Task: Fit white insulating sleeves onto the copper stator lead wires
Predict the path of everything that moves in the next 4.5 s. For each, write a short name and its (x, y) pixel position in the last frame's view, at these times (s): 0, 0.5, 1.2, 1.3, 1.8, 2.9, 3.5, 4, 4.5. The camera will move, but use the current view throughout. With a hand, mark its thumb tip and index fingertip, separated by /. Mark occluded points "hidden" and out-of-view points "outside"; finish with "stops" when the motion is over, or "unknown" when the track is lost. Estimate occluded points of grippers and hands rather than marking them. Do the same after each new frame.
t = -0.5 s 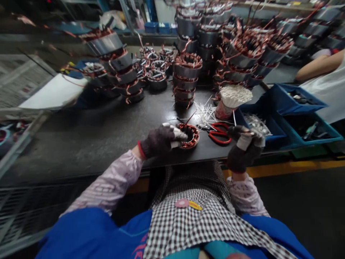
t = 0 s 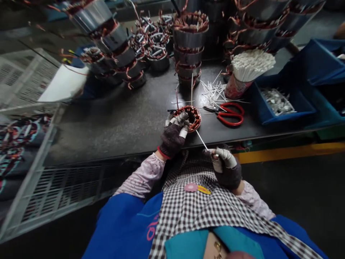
red-handled scissors: (226, 113) (226, 113) (226, 113) (226, 113) (226, 113) (226, 113) (232, 122) (238, 132) (234, 130)
white insulating sleeve: (202, 140) (196, 136) (194, 130) (195, 130) (192, 136) hidden hidden (216, 120) (208, 122)
left hand: (186, 127)/(188, 120) (184, 128)/(188, 118) (189, 131)/(192, 128) (190, 131)/(193, 129) (192, 132)/(195, 127) (201, 127)/(205, 127) (190, 135)/(189, 116) stops
right hand: (209, 157)/(206, 155) (197, 140)/(193, 139) (191, 130)/(193, 131) (193, 130)/(194, 131) (190, 137)/(191, 142) unknown

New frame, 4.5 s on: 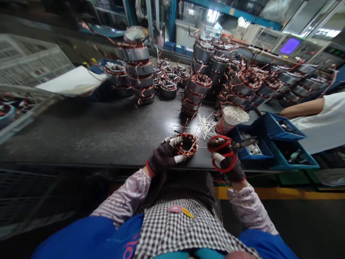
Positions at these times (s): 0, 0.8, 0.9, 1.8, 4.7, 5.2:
copper-wound stator: (134, 53) (134, 53) (134, 53) (134, 53) (134, 53) (130, 66)
red-handled scissors: (221, 159) (215, 154) (214, 154) hidden hidden (205, 139)
stack of stators with bare leads: (142, 83) (142, 83) (142, 83) (142, 83) (136, 91) (136, 101)
white insulating sleeve: (200, 148) (190, 149) (200, 145) hidden hidden hidden
left hand: (182, 155)/(185, 141) (182, 156)/(183, 140) (181, 156)/(183, 140) (178, 153)/(175, 136) (139, 103)/(133, 104) (123, 66)/(109, 52)

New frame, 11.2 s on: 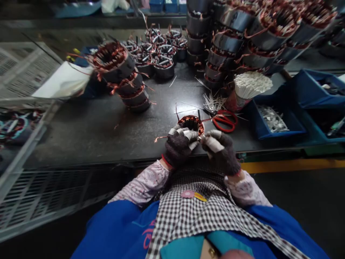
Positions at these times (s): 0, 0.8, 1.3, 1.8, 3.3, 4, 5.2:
white insulating sleeve: hidden hidden (206, 148) (202, 144) (196, 139) hidden hidden
left hand: (196, 141)/(196, 136) (195, 141)/(198, 136) (192, 140)/(194, 131) (192, 138)/(192, 126) (192, 138)/(196, 136) (188, 142)/(199, 137) (202, 143)/(206, 141)
right hand: (196, 134)/(198, 141) (257, 92)/(254, 94) (210, 165)/(209, 166) (211, 147)/(207, 145) (196, 137)/(196, 137) (196, 145)/(195, 147) unknown

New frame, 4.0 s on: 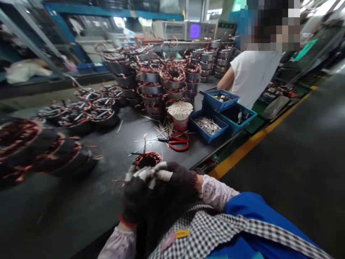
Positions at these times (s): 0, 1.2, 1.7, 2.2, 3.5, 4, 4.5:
copper-wound stator: (148, 164) (158, 162) (149, 164) (153, 163) (148, 162) stops
left hand: (154, 181)/(160, 171) (169, 173)/(172, 168) (163, 169)/(165, 163) (145, 181)/(158, 172) (154, 170)/(156, 164) unknown

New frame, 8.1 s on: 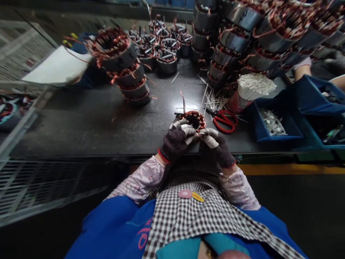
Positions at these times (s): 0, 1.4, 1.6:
white insulating sleeve: (198, 134) (200, 149) (206, 159)
left hand: (193, 138)/(194, 135) (196, 142)/(198, 130) (194, 141)/(195, 127)

